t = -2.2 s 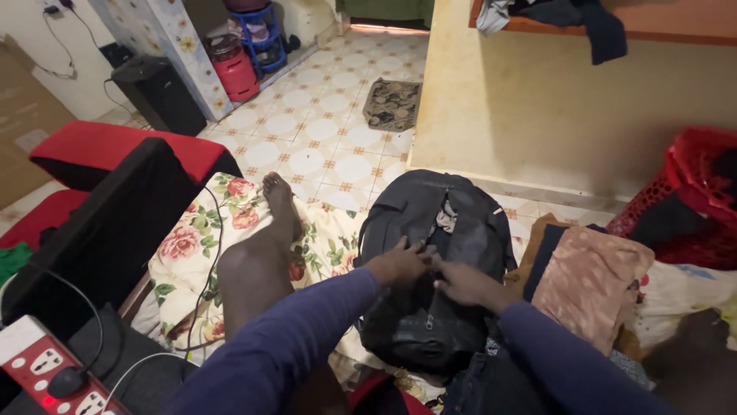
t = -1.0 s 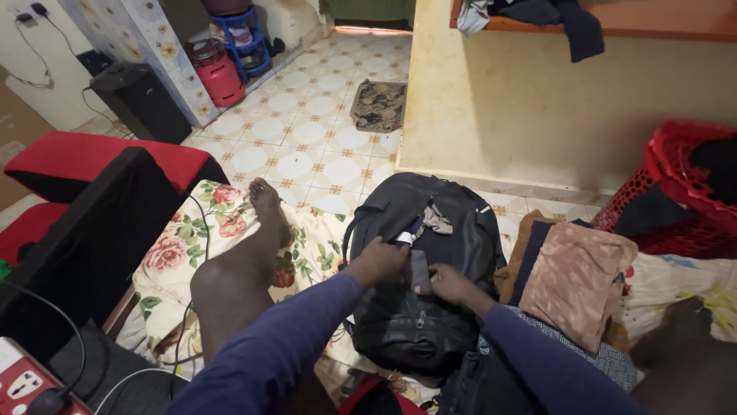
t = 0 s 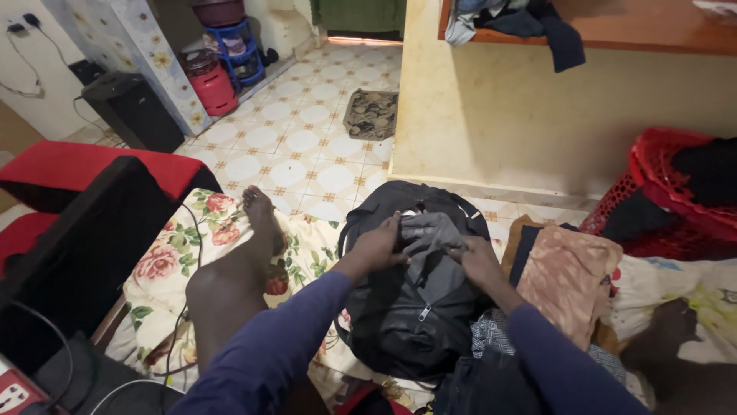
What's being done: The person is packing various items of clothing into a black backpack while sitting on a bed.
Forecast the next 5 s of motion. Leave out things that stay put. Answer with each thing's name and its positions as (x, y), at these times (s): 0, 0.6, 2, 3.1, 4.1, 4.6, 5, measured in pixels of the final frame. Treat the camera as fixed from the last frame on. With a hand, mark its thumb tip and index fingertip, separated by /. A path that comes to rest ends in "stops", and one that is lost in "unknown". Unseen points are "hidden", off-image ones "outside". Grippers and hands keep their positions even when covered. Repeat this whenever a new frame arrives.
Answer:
black backpack: (412, 282) (416, 299) stops
folded gray jeans: (431, 242) (479, 207) (498, 255) (486, 259) (511, 261) (525, 287) (553, 331)
left hand: (408, 261)/(396, 209) (440, 254)/(415, 195) (462, 224)/(451, 191) (458, 201)/(461, 199) (483, 246)/(484, 234) (500, 268)/(503, 255) (514, 304)/(495, 275)
right hand: (447, 250)/(451, 248) (516, 214)/(515, 200) (548, 196)/(529, 193) (540, 205)/(525, 202) (536, 228)/(553, 204) (561, 232)/(565, 222) (592, 288)/(589, 282)

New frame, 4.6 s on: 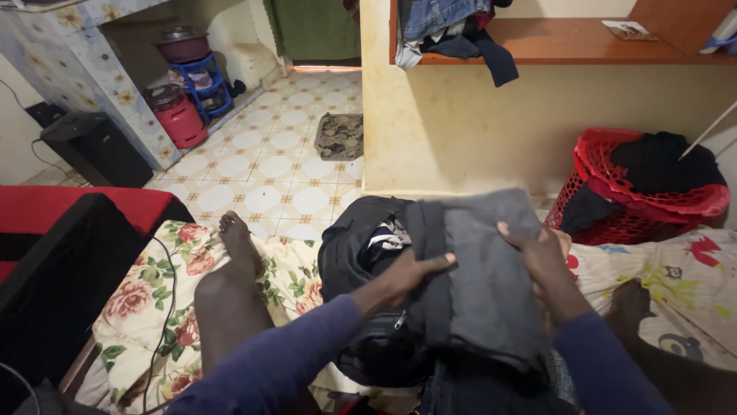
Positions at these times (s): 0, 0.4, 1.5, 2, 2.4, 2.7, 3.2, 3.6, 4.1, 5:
folded gray jeans: (479, 277) (512, 316) (512, 324) (497, 316) stops
navy garment with white trim: (388, 249) (388, 249) (388, 249) (388, 249) (388, 249) (388, 249) (388, 249) (388, 249) (331, 251) (340, 248)
left hand: (452, 260)/(456, 250) (470, 293)/(455, 271) (446, 320)/(436, 274) (400, 303)/(385, 281) (366, 337)/(360, 322) (358, 378)/(359, 367) (376, 307)/(367, 298) (344, 273)/(342, 263) (336, 258)/(334, 255) (353, 255)/(350, 251)
right hand: (502, 224)/(506, 215) (538, 272)/(537, 268) (474, 298)/(498, 265) (424, 290)/(435, 261) (390, 353)/(399, 331) (382, 388)/(386, 366) (395, 321)/(411, 313) (402, 309)/(410, 272) (379, 266)/(388, 258) (386, 254)/(385, 250)

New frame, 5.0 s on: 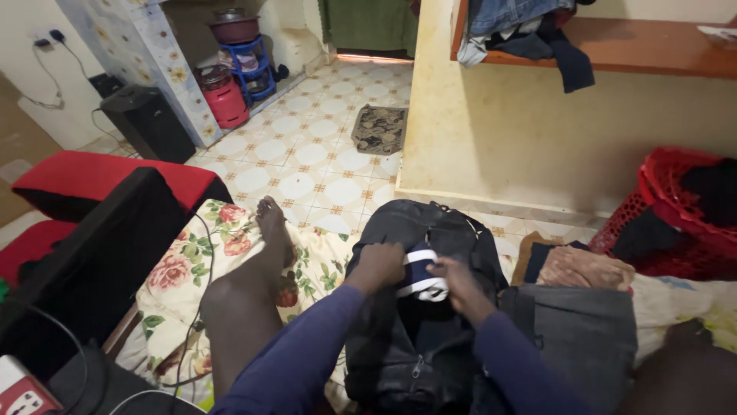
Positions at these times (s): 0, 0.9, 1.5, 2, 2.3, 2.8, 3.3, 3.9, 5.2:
black backpack: (424, 309) (432, 331) stops
navy garment with white trim: (424, 279) (597, 301) (600, 326) (649, 361) (614, 347) (566, 330) (555, 332) hidden (588, 280)
left hand: (399, 263)/(395, 257) (455, 211)/(484, 219) (499, 247)/(479, 205) (491, 250)/(504, 268) (481, 236)/(502, 249) (481, 239)/(484, 232) (489, 249)/(492, 243) (502, 279)/(499, 264) (457, 210)/(447, 201)
right hand: (432, 264)/(431, 259) (558, 260)/(546, 237) (530, 259)/(528, 239) (550, 260)/(541, 243) (550, 249)/(536, 238) (531, 251)/(523, 239) (517, 260)/(577, 222) (487, 298)/(495, 271) (591, 244)/(573, 223)

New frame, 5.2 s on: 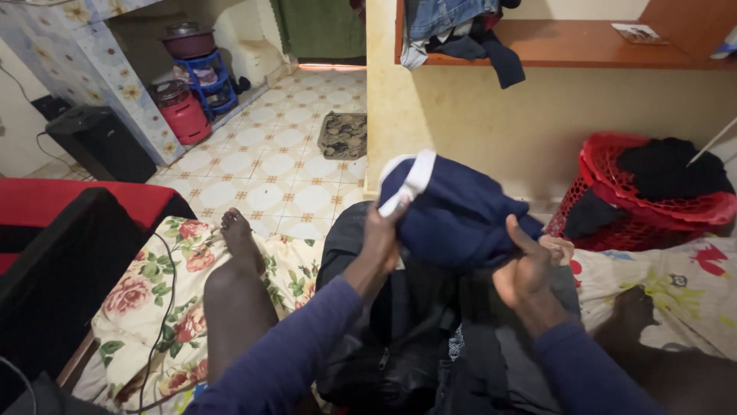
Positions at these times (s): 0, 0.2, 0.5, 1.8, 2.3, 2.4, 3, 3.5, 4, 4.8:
navy garment with white trim: (451, 214) (432, 217) (425, 236) (442, 244) (457, 252) (456, 249) (457, 230) (456, 256) (429, 246) (444, 258)
left hand: (405, 197)/(399, 192) (400, 185)/(399, 177) (416, 197)/(405, 176) (419, 210)/(429, 187) (423, 218)/(421, 202) (425, 226)/(423, 207) (401, 200)/(411, 197) (432, 224)/(438, 213) (411, 199)/(431, 202) (437, 213)/(432, 202)
right hand: (515, 215)/(501, 200) (519, 211)/(498, 211) (488, 216)/(472, 214) (480, 223)/(474, 230) (478, 231)/(477, 217) (479, 227)/(477, 213) (499, 200)/(497, 192) (490, 205)/(497, 191) (440, 238)/(455, 207) (477, 219)/(451, 227)

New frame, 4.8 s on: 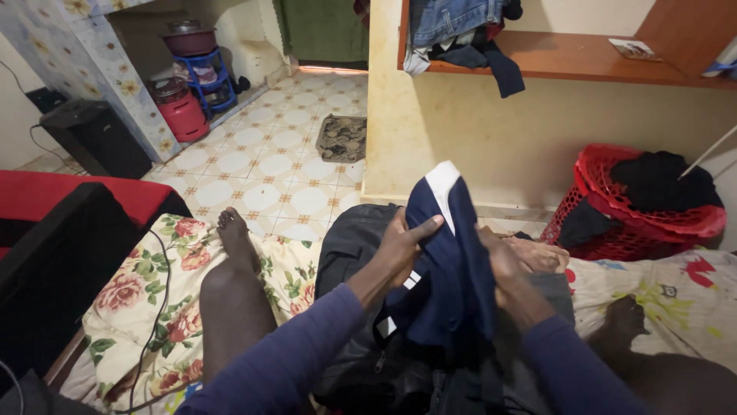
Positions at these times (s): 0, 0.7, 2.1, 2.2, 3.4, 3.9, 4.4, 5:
navy garment with white trim: (444, 265) (425, 247) (446, 229) (441, 230) (461, 229) (464, 219) (473, 213) (449, 236)
left hand: (440, 220)/(434, 208) (416, 204)/(410, 197) (399, 179)/(395, 156) (402, 184)/(396, 160) (407, 174)/(399, 162) (418, 202)/(411, 168) (415, 188)/(413, 154) (418, 202)/(409, 170)
right hand: (478, 227)/(452, 234) (440, 253)/(462, 216) (509, 224)/(496, 220) (487, 235)/(482, 232) (517, 213)/(522, 189) (529, 208)/(535, 192) (519, 216)/(539, 172) (510, 218)/(510, 199)

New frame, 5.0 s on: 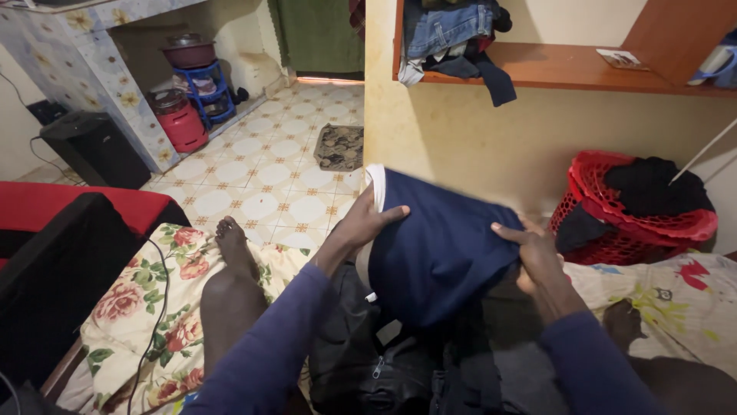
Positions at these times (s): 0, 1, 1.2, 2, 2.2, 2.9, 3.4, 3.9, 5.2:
navy garment with white trim: (440, 244) (455, 253) (463, 252) (442, 248) (438, 246) (439, 253) (423, 253) (411, 271) (474, 257)
left hand: (408, 211)/(400, 180) (423, 256)/(430, 192) (407, 241)/(424, 204) (408, 213)/(414, 187) (406, 206)/(403, 196) (411, 219)/(413, 204) (396, 202)/(400, 193) (412, 229)/(426, 220) (413, 221)/(425, 225)
right hand: (498, 226)/(499, 207) (505, 233)/(543, 205) (507, 233)/(562, 197) (472, 251)/(517, 202) (475, 252)/(518, 206) (483, 244)/(517, 206) (481, 240)/(497, 206) (417, 283)/(439, 242) (534, 216)/(522, 201)

